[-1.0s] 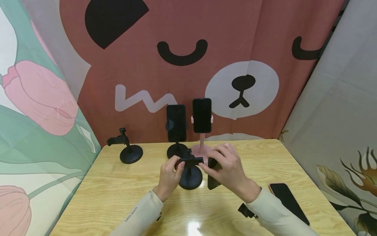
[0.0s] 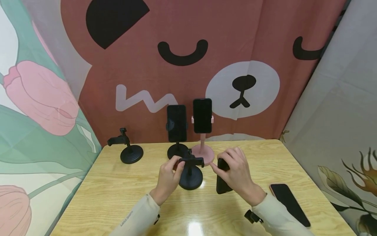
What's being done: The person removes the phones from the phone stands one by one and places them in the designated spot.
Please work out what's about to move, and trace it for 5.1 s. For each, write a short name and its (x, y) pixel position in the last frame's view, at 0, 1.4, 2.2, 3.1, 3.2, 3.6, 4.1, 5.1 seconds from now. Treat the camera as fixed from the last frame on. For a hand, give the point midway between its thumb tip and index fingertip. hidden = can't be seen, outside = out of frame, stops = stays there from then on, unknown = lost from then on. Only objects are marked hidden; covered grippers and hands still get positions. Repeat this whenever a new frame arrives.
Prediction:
black phone stand: (190, 172) (190, 171) (190, 172) (187, 174) (187, 174) (182, 174) (177, 171) (163, 163)
black smartphone: (224, 175) (228, 180) (232, 182) (236, 184) (236, 184) (237, 184) (239, 185) (245, 189)
left hand: (185, 163) (187, 161) (187, 163) (183, 165) (182, 166) (177, 164) (169, 162) (151, 154)
right hand: (215, 162) (219, 167) (222, 170) (225, 171) (225, 171) (227, 171) (228, 172) (234, 176)

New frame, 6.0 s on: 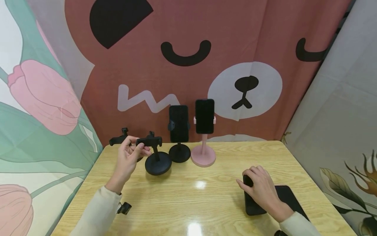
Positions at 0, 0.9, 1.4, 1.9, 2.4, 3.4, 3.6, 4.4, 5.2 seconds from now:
black phone stand: (156, 153) (153, 147) stops
black smartphone: (254, 195) (259, 200) (260, 201) (260, 201) (260, 201) (270, 207) (272, 209) (275, 213) (276, 213)
left hand: (144, 144) (144, 135) (148, 133) (148, 134) (147, 135) stops
right hand: (242, 181) (246, 186) (246, 187) (246, 187) (246, 186) (252, 188) (253, 189) (254, 198) (255, 197)

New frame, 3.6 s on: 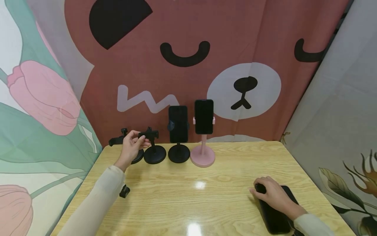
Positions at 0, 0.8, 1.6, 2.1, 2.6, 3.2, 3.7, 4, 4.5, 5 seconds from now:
left hand: (145, 136) (145, 136) (145, 136) (145, 136) (143, 135) (144, 143) (147, 148) (151, 152) (158, 157) (165, 158)
right hand: (252, 189) (253, 198) (254, 197) (253, 196) (254, 195) (255, 190) (252, 188) (247, 188) (236, 185) (225, 181)

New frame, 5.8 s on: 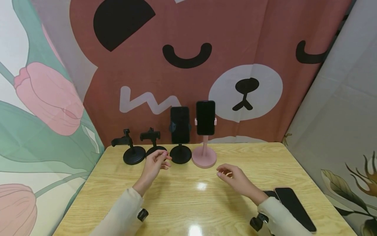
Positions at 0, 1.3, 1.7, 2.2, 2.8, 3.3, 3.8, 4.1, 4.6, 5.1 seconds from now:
left hand: (169, 153) (172, 141) (170, 137) (168, 133) (171, 128) (172, 124) (172, 124) (172, 125) (172, 126) (171, 128)
right hand: (218, 172) (206, 152) (202, 147) (197, 140) (192, 130) (191, 126) (191, 125) (192, 125) stops

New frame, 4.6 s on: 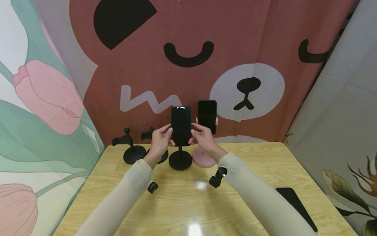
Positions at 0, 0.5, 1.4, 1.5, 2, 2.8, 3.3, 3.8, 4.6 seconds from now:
black phone stand: (180, 150) (180, 153) (185, 165) (185, 167) (190, 174) (195, 176) stops
large dark smartphone: (181, 126) (181, 128) (186, 139) (187, 141) (191, 149) (197, 153) stops
left hand: (173, 125) (172, 127) (176, 140) (177, 142) (181, 149) (187, 153) (188, 153) stops
right hand: (193, 126) (193, 127) (199, 140) (200, 142) (205, 149) (210, 154) (211, 153) (211, 154) (215, 141)

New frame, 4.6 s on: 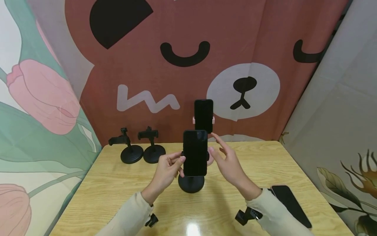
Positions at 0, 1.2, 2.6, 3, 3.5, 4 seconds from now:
right hand: (212, 140) (179, 134) (181, 138) (181, 138) (184, 136) (184, 136)

